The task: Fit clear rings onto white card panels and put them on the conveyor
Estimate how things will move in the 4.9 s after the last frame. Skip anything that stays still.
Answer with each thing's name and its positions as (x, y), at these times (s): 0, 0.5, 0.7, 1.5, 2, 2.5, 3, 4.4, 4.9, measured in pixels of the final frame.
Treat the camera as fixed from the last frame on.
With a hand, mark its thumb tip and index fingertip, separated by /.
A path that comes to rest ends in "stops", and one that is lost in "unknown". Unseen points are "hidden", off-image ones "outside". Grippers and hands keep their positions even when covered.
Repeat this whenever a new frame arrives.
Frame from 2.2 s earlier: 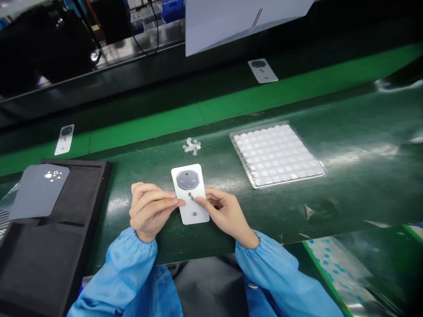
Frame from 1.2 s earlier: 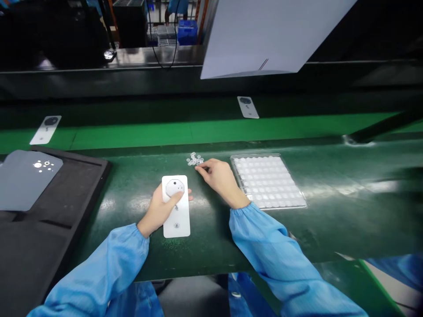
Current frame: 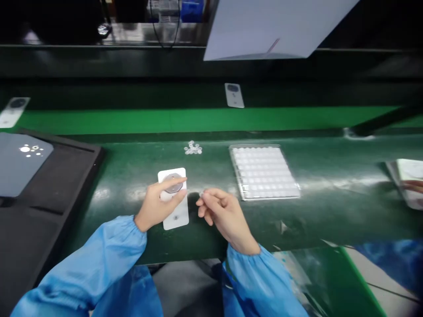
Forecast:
white card panel: (234, 95) (234, 95) (234, 95) (234, 95) (234, 95) (234, 95) (234, 95) (234, 95) (240, 137)
small clear ring: (201, 194) (192, 192) (193, 194) (188, 190) (186, 190) (185, 190) (186, 187) hidden hidden
left hand: (186, 191)/(188, 180) (191, 196)/(195, 192) (191, 197)/(195, 193) (191, 199)/(171, 159) (189, 198)/(169, 160) (188, 196)/(171, 163) (187, 188)/(170, 163) unknown
right hand: (202, 195)/(200, 203) (192, 194)/(190, 200) (192, 195)/(192, 201) (188, 191)/(190, 197) (185, 191)/(188, 196) (185, 189)/(189, 186) (187, 186)/(186, 183) (203, 187)/(195, 190) (205, 183)/(201, 180)

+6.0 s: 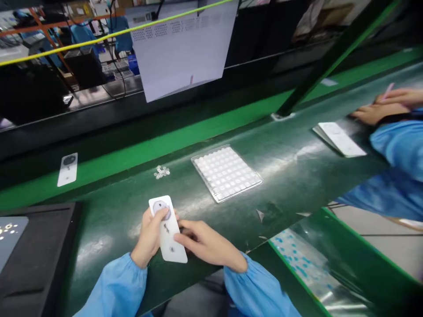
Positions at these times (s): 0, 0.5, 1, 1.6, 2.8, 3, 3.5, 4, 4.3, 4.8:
white card panel: (168, 229) (173, 233) (178, 227) (176, 231) (169, 224) (170, 226) (159, 231) (159, 228) (153, 224) (149, 227)
small clear ring: hidden hidden hidden hidden hidden hidden (171, 176) (175, 182) (171, 204) (172, 210)
left hand: (173, 207)/(172, 209) (176, 212)/(173, 217) (179, 211)/(172, 214) (182, 214)/(180, 217) (180, 210)/(184, 212) (178, 210)/(182, 211) (176, 211)/(178, 210) (169, 210)/(164, 193) (174, 211)/(172, 201) (174, 212)/(174, 208)
right hand: (178, 232)/(178, 236) (180, 215)/(172, 210) (177, 208)/(179, 208) (182, 210)/(179, 211) (313, 236)/(312, 231) (220, 198)/(215, 194) (171, 177)/(173, 177) (173, 179)/(177, 184) (171, 203)/(178, 212) (171, 209)/(175, 217)

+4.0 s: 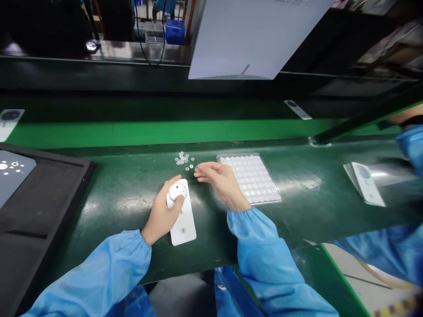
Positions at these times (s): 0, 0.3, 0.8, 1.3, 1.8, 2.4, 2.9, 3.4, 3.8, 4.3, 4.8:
white card panel: (180, 212) (178, 207) (176, 209) (178, 212) (180, 213) (178, 213) (177, 212) (174, 212) (175, 211) (178, 213) (159, 143)
small clear ring: (196, 169) (191, 191) (189, 197) (191, 197) (193, 200) (192, 203) (188, 199) (186, 197) (186, 197) (186, 196) hidden
left hand: (183, 196)/(179, 177) (189, 198)/(187, 188) (189, 200)/(189, 196) (190, 201)/(194, 199) (189, 203)/(194, 202) (190, 205)/(195, 202) (191, 205)/(177, 173) (190, 205)/(164, 169) (191, 208)/(162, 169) (188, 199)/(168, 171) (133, 175)/(110, 147)
right hand: (196, 165)/(196, 172) (192, 190)/(194, 201) (191, 196)/(188, 204) (194, 199)/(192, 202) (194, 199)/(196, 212) (194, 202)/(193, 210) (189, 199)/(191, 205) (187, 198)/(188, 204) (185, 198)/(188, 204) (187, 197)/(184, 196) (172, 145)/(174, 149)

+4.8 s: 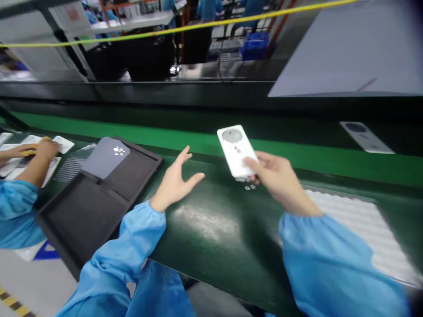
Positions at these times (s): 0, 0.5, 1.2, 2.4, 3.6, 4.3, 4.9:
white card panel: (238, 151) (223, 122) stops
white card panel: hidden (108, 154) (241, 238) (231, 235) (231, 232) (229, 229) (233, 226)
small clear ring: hidden hidden hidden hidden hidden (260, 230) (260, 294)
left hand: (199, 174)/(184, 147) (105, 160)/(100, 156) (254, 220)/(246, 217) (242, 224)/(241, 223) (245, 218)/(236, 217) (239, 214)/(234, 207) (246, 217)/(216, 179)
right hand: (241, 156)/(239, 161) (228, 182)/(228, 177) (259, 221)/(253, 200) (248, 221)/(243, 219) outside (262, 240)/(252, 233) (272, 309)/(254, 290)

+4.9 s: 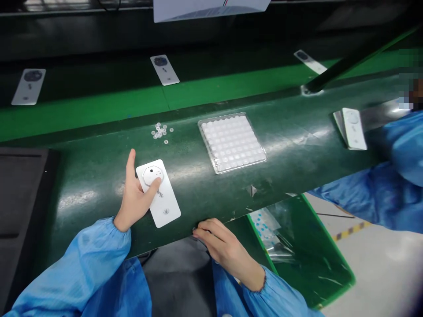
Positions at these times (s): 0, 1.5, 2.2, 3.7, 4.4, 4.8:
white card panel: (158, 193) (163, 203) (160, 205) (158, 201) (156, 181) (156, 182)
small clear ring: (194, 232) (173, 193) (166, 190) (164, 195) (150, 237) (156, 249)
left hand: (163, 180)/(130, 153) (174, 198)/(172, 177) (170, 197)/(149, 156) (153, 177)/(160, 183) (142, 172)/(144, 163) (144, 172)/(142, 163)
right hand: (202, 236)/(189, 233) (171, 194)/(176, 199) (163, 196)/(171, 196) (168, 196)/(162, 195) (149, 255)/(148, 231) (160, 252)/(154, 250)

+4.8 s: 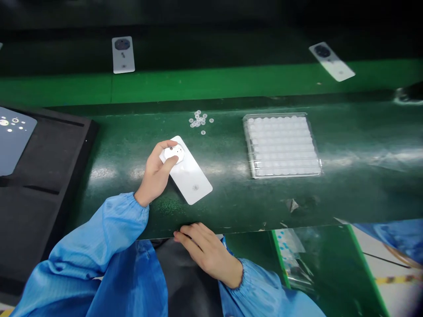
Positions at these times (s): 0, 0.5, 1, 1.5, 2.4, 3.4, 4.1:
white card panel: (187, 170) (185, 173) (191, 195) stops
small clear ring: (175, 234) (182, 230) (210, 188) (205, 186) (208, 185) (204, 179) (197, 176)
left hand: (178, 157)/(176, 147) (184, 161)/(181, 151) (206, 193)/(211, 186) (206, 192)/(207, 185) (202, 187)/(206, 184) (203, 188)/(201, 160) (199, 186)/(177, 137)
right hand: (179, 238)/(172, 234) (191, 236)/(178, 234) (210, 187)/(228, 188) (204, 188)/(205, 194) (211, 184)/(208, 194) (206, 178)/(205, 186) (197, 177)/(198, 183)

